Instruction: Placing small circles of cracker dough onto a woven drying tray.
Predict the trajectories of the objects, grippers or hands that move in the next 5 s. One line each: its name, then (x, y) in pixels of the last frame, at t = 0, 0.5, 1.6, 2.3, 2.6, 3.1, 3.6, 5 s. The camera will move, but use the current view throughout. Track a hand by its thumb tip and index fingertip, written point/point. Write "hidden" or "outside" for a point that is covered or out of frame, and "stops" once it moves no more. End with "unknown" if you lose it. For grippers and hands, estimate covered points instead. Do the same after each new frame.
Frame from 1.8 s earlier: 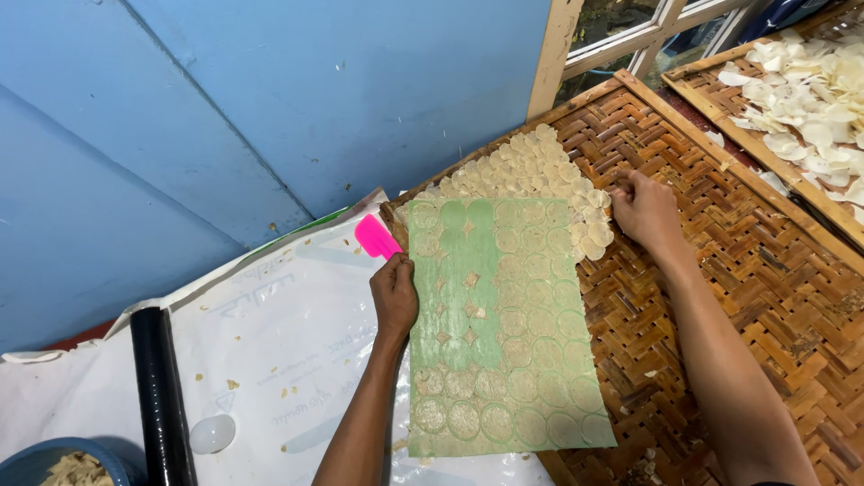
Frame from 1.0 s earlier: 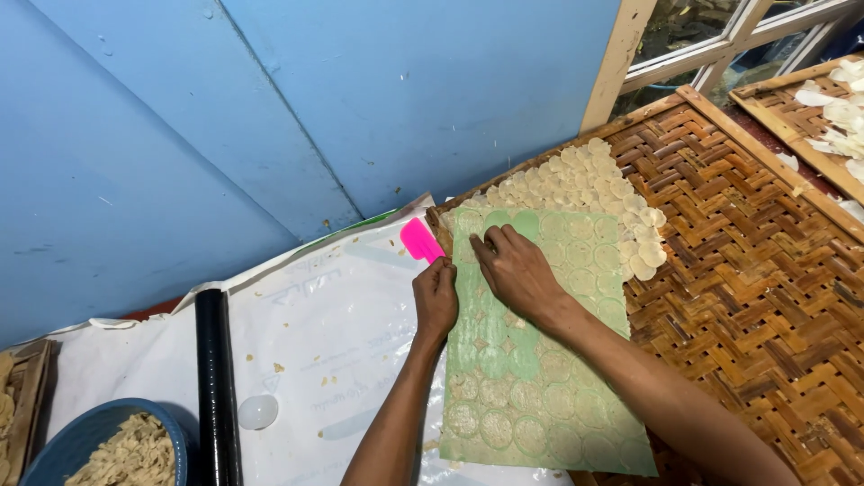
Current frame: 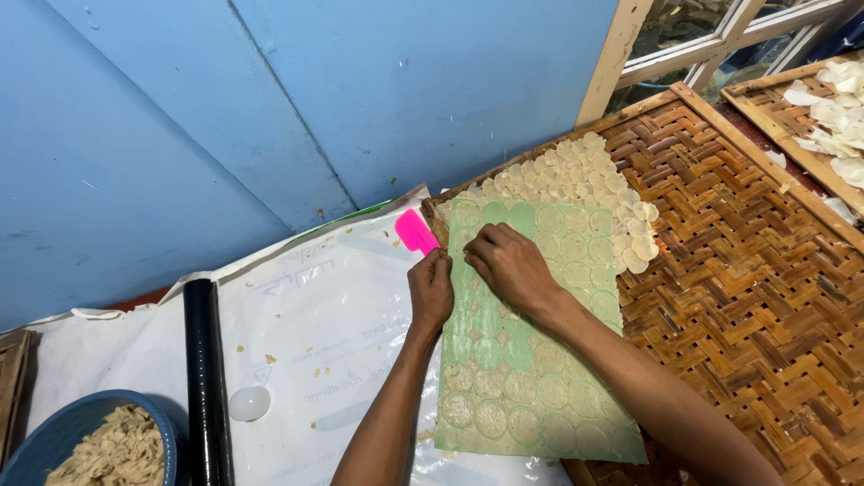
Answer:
small cracker dough circle: (464, 246) (462, 246) (463, 236) (647, 215) (648, 222) (653, 224) (653, 226) hidden
right hand: (470, 255)/(473, 253) (465, 254)/(468, 251) (473, 237)/(469, 234) (647, 225)/(650, 218) (649, 230)/(656, 224) (660, 227)/(667, 220) (663, 227)/(667, 220) (591, 219)/(596, 212)

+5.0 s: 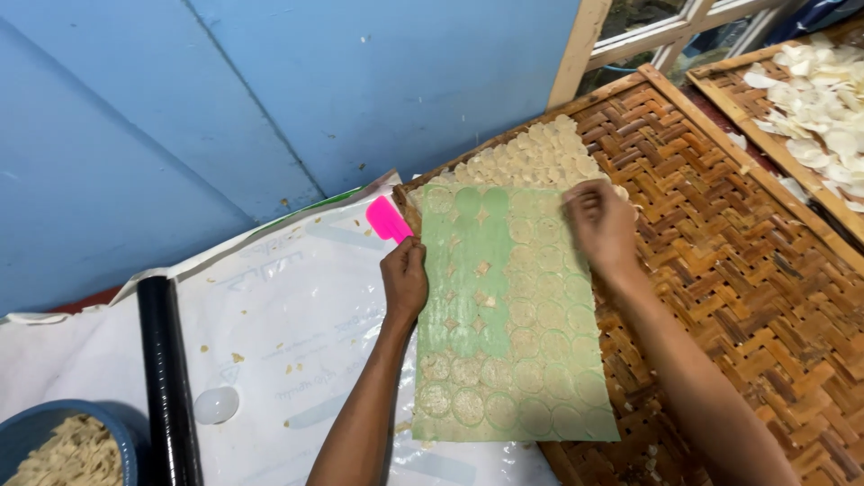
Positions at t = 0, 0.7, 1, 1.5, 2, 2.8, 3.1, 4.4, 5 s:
small cracker dough circle: (439, 201) (439, 201) (439, 201) (440, 196) (438, 202) (627, 231) (631, 226) stops
right hand: (565, 202)/(570, 195) (453, 205)/(443, 196) (448, 204)/(444, 197) (446, 201)/(445, 190) (440, 204)/(441, 200) (626, 240)/(625, 234) (641, 229)/(648, 223) (521, 285)/(519, 271) (529, 258)/(530, 249)

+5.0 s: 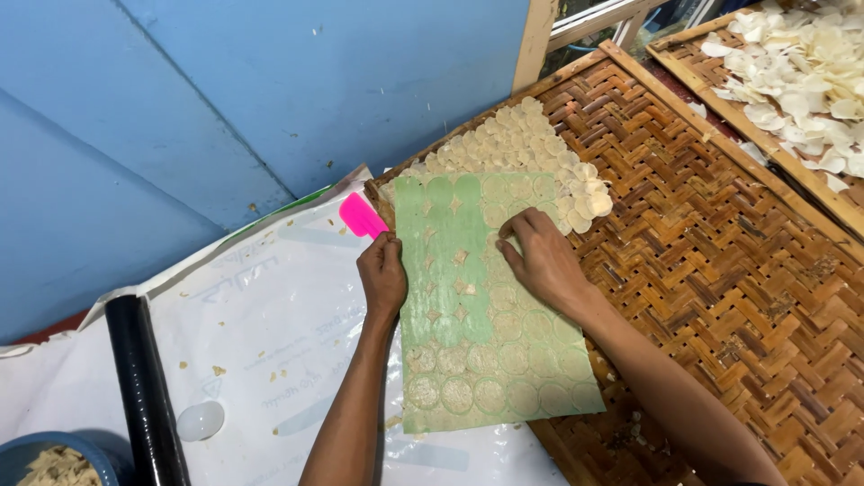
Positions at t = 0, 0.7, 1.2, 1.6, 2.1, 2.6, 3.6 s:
small cracker dough circle: (501, 239) (518, 212) (548, 114) (539, 94) (541, 92) (550, 93) (550, 93)
left hand: (396, 242)/(402, 257) (395, 243)/(402, 258) (397, 244)/(404, 259) (395, 240)/(402, 254) (398, 239)/(405, 252) (400, 238)/(407, 254) (405, 242)/(415, 244)
right hand: (504, 242)/(504, 233) (524, 214)/(521, 200) (545, 117)/(548, 111) (540, 94)/(545, 87) (547, 89)/(549, 79) (508, 221)/(505, 209) (504, 216)/(508, 211)

